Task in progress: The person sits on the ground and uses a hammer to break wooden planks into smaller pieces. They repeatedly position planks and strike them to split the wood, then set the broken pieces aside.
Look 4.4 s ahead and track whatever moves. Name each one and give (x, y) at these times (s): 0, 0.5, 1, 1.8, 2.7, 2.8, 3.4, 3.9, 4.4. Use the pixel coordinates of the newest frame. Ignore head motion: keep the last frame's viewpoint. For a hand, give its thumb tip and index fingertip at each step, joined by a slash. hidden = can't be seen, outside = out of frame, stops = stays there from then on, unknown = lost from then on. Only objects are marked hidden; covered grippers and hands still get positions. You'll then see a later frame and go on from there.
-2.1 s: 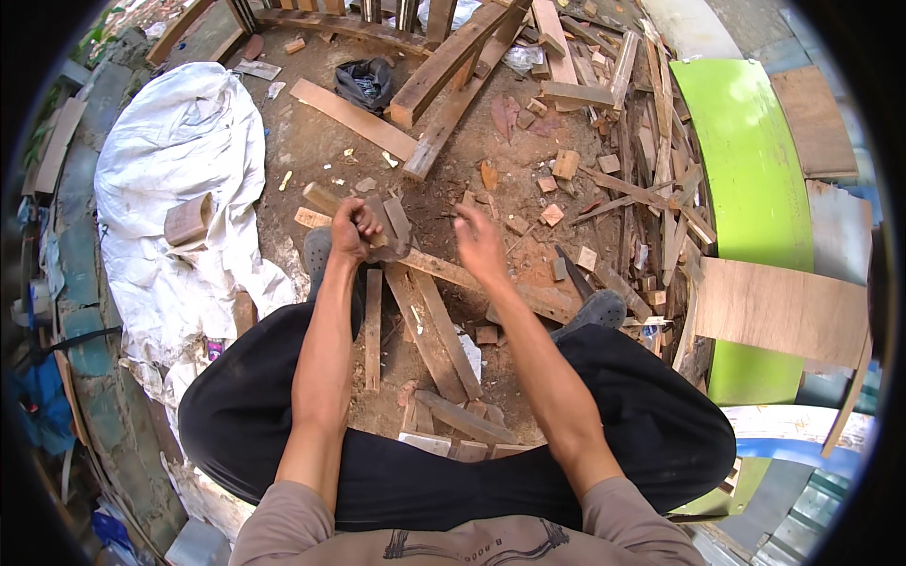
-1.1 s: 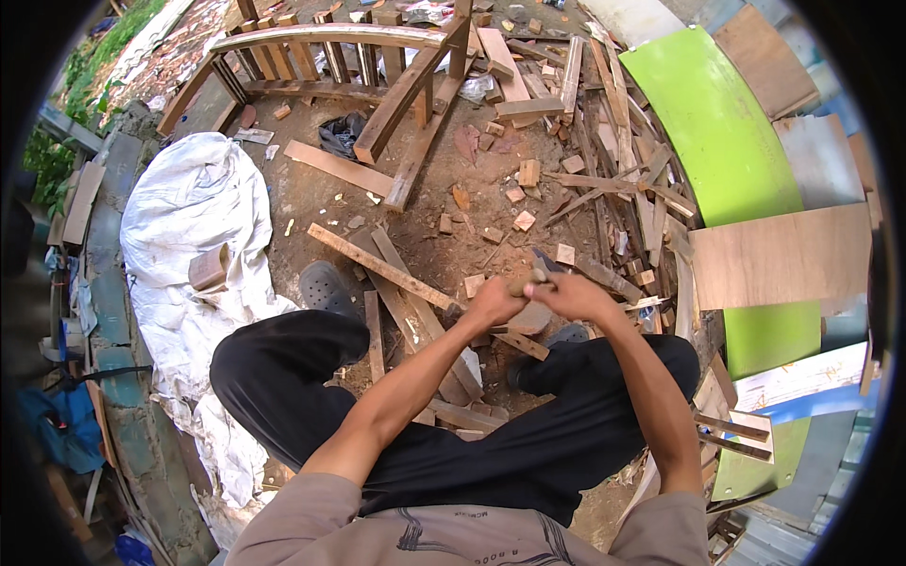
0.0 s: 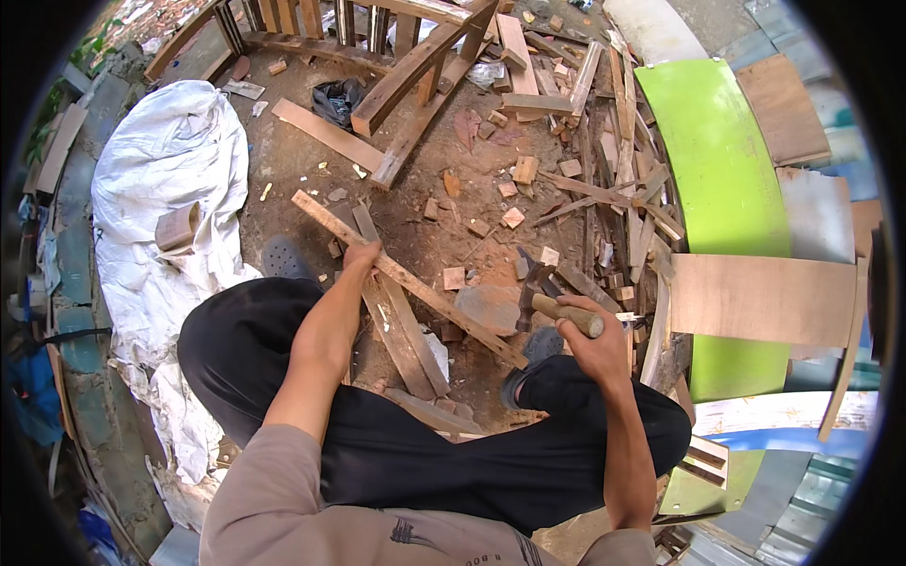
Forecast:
claw hammer with wooden handle: (558, 310) (577, 350) (578, 319) (506, 300) (498, 300) (497, 300) hidden hidden hidden
long wooden plank with nail holes: (406, 279) (433, 260) (490, 298) (478, 290) (473, 270) stops
left hand: (380, 242)/(372, 255) (422, 230)/(387, 239) (505, 296)/(467, 273) (463, 286)/(462, 280) (516, 300)/(511, 294) (519, 299)/(513, 301) (514, 309)/(507, 295) (514, 322)/(512, 293) (518, 324)/(517, 299)
right hand: (563, 322)/(562, 302) (593, 373)/(591, 345) (588, 345)/(584, 317) (504, 309)/(502, 301) (493, 264)/(491, 267) (493, 220)/(483, 235) (443, 291)/(438, 275) (437, 291)/(455, 252) (444, 281)/(474, 241)

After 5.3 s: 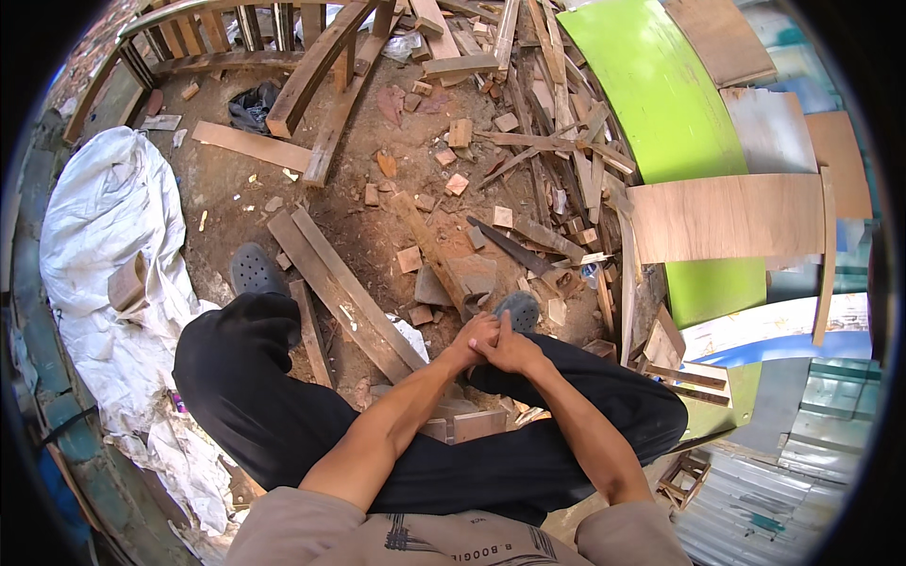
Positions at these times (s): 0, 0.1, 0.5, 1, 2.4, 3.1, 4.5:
claw hammer with wooden handle: (474, 328) (476, 324) (490, 318) (484, 308) (453, 276) (422, 198) (473, 309)
left hand: (503, 346)/(504, 337) (499, 345)/(501, 331) (485, 323)/(483, 289) (457, 259)/(449, 255) (372, 165)/(376, 169) (392, 201)/(408, 205) (420, 257)/(417, 271)
right hand: (472, 345)/(511, 315) (479, 345)/(513, 318) (505, 342)/(518, 333) (495, 335)/(510, 324) (464, 284)/(473, 274) (423, 189)/(437, 185) (520, 276)/(514, 305)

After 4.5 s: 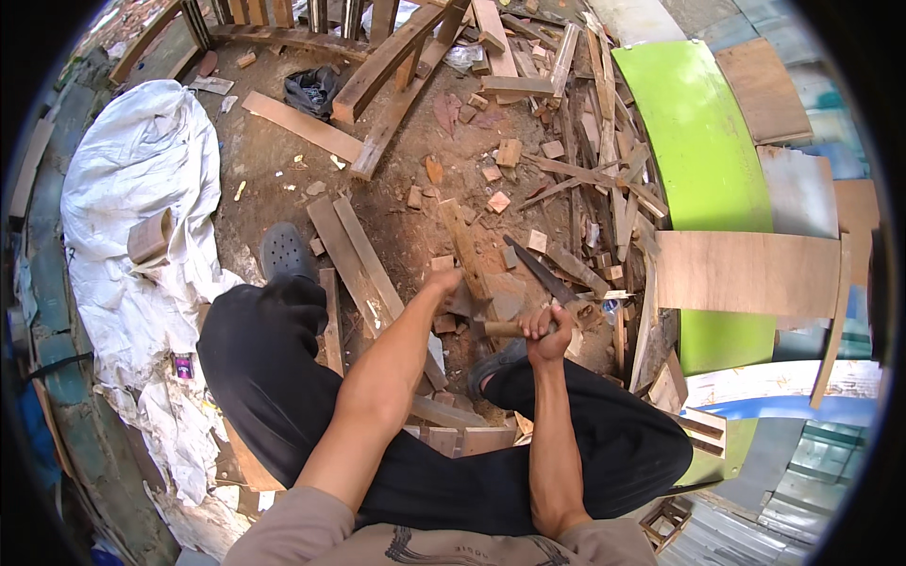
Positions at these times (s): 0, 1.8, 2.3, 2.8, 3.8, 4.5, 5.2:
claw hammer with wooden handle: (507, 328) (496, 285) (509, 328) (549, 340) (638, 352) (620, 350) (603, 325)
long wooden plank with nail holes: (476, 280) (473, 281) (478, 289) (478, 289) (464, 311) (431, 240) (405, 197)
left hand: (457, 269)/(451, 283) (434, 232)/(447, 242) (467, 299)/(460, 311) (493, 309)/(494, 314) (477, 255)/(445, 258) (379, 139)/(405, 126) (235, 175)/(291, 129)
right hand: (556, 304)/(545, 331) (543, 249)/(529, 284) (566, 280)/(552, 316) (611, 276)/(592, 319) (692, 318)/(655, 353) (667, 303)/(641, 338) (655, 293)/(632, 313)

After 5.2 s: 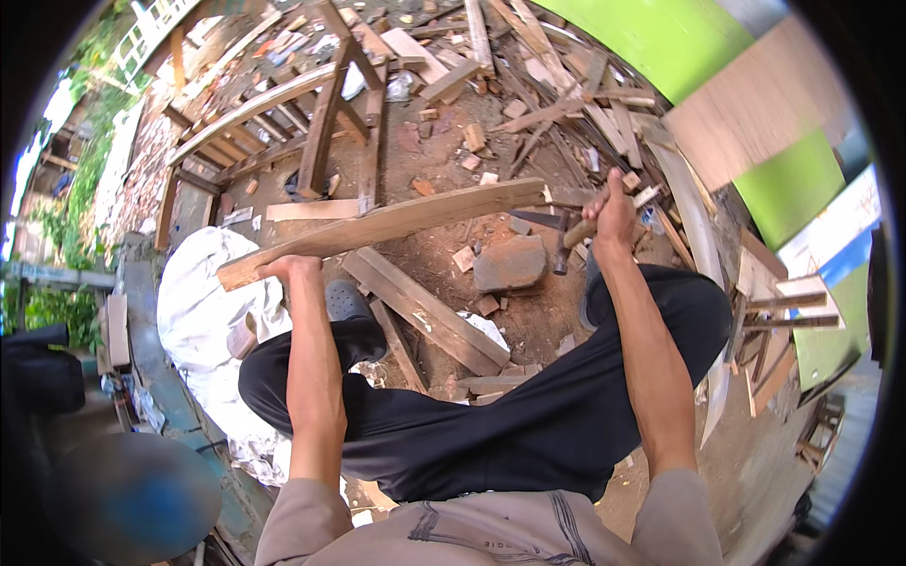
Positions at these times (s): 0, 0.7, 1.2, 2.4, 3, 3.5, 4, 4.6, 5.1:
claw hammer with wooden handle: (580, 232) (537, 259) (532, 265) (445, 253) (436, 253) (437, 251) (439, 251) (476, 218) (509, 127)
long wooden plank with nail holes: (389, 224) (352, 251) (356, 220) (354, 254) (357, 261) (356, 261) (347, 259) (330, 273) (412, 205)
left hand: (255, 272)/(279, 227) (263, 287)/(265, 245) (246, 230)/(254, 217) (217, 258)/(225, 267) (216, 271)/(227, 276) (212, 266)/(223, 268) (199, 268)/(211, 264) (163, 372)/(169, 341) (261, 252)/(248, 247)
right hand: (615, 170)/(603, 204) (569, 218)/(561, 240) (530, 257)/(543, 270) (433, 248)/(440, 258) (420, 263)/(429, 267) (422, 267)/(431, 267) (423, 260)/(431, 263) (450, 200)/(456, 219) (471, 127)/(477, 129)

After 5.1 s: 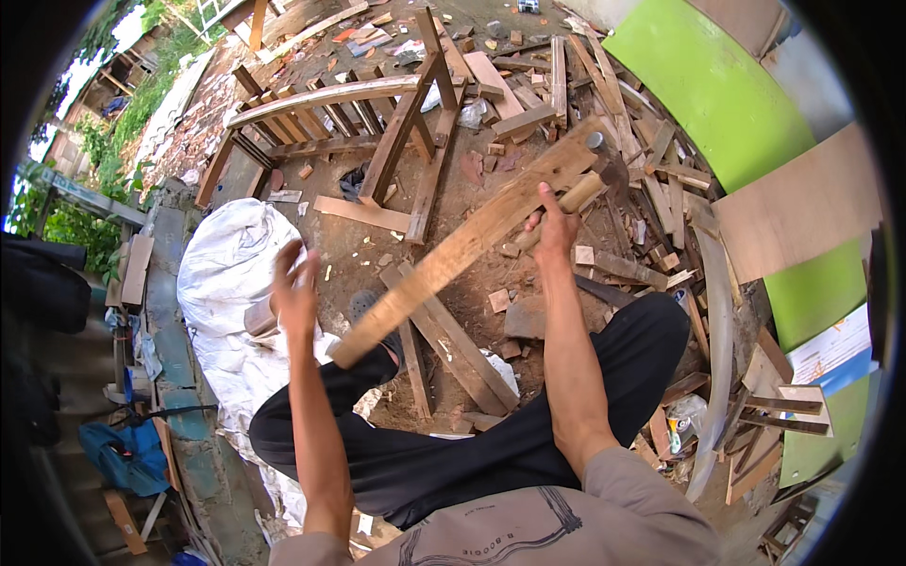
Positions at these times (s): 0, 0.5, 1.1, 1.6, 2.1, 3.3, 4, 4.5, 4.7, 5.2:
claw hammer with wooden handle: (578, 194) (512, 171) (552, 222) (489, 249) (490, 256) (491, 258) (494, 209) (485, 247) (492, 241) (483, 257)
long wooden plank with nail holes: (467, 243) (441, 221) (396, 218) (402, 207) (403, 198) (421, 216) (401, 213) (401, 217) (406, 217) (394, 214)
left hand: (313, 253)/(298, 242) (443, 146)/(439, 156) (342, 189)/(348, 174) (406, 169)/(374, 154) (406, 153)/(372, 146) (433, 186)/(393, 173) (381, 189)/(353, 178) (371, 193)/(352, 185) (383, 190)/(357, 182) (379, 186)/(347, 179)
right hand: (543, 185)/(547, 187) (472, 189)/(473, 193) (531, 234)/(538, 247) (487, 270)/(503, 255) (487, 269)/(499, 247) (487, 278)/(501, 258) (474, 232)/(495, 204) (480, 270)/(497, 251) (490, 262)/(503, 248) (480, 272)/(493, 256)

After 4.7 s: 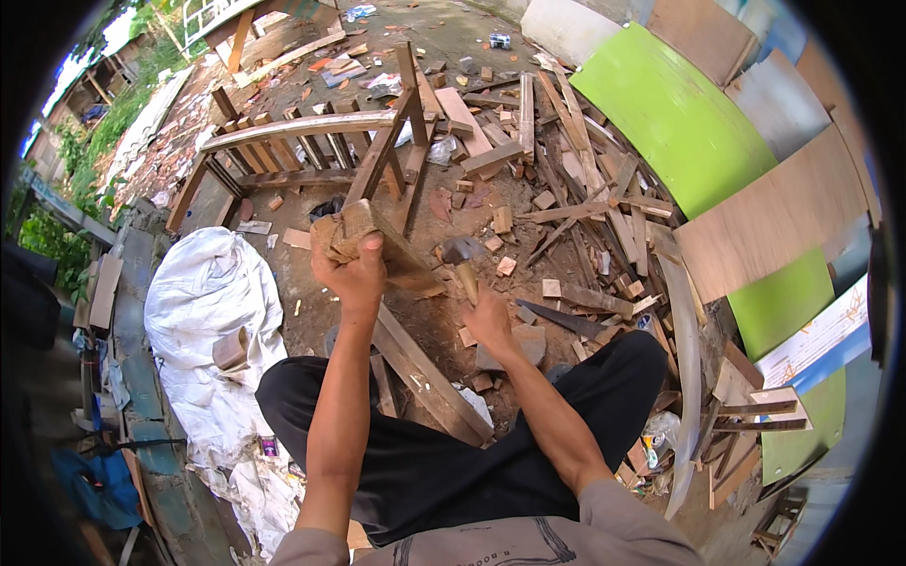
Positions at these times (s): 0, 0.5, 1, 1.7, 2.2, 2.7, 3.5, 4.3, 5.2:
claw hammer with wooden handle: (467, 280) (459, 296) (458, 284) (463, 321) (448, 275) (459, 273) (495, 277) (502, 303) (522, 305)
long wooden plank with nail holes: (396, 259) (385, 255) (371, 257) (341, 255) (350, 241) (354, 245) (336, 283) (438, 328) (467, 318)
left hand: (377, 232)/(348, 222) (373, 228)/(338, 218) (328, 230)/(311, 225) (265, 228)/(260, 228) (325, 208)/(304, 210) (332, 212)/(308, 211) (205, 272)/(223, 270) (279, 286)/(316, 290) (412, 337)/(403, 314)
right hand: (466, 301)/(478, 287) (456, 310)/(468, 295) (457, 305)/(469, 292) (459, 338)/(472, 319) (447, 293)/(458, 273) (453, 285)/(464, 269) (485, 295)/(496, 290) (493, 334)/(508, 317) (510, 324)/(522, 304)

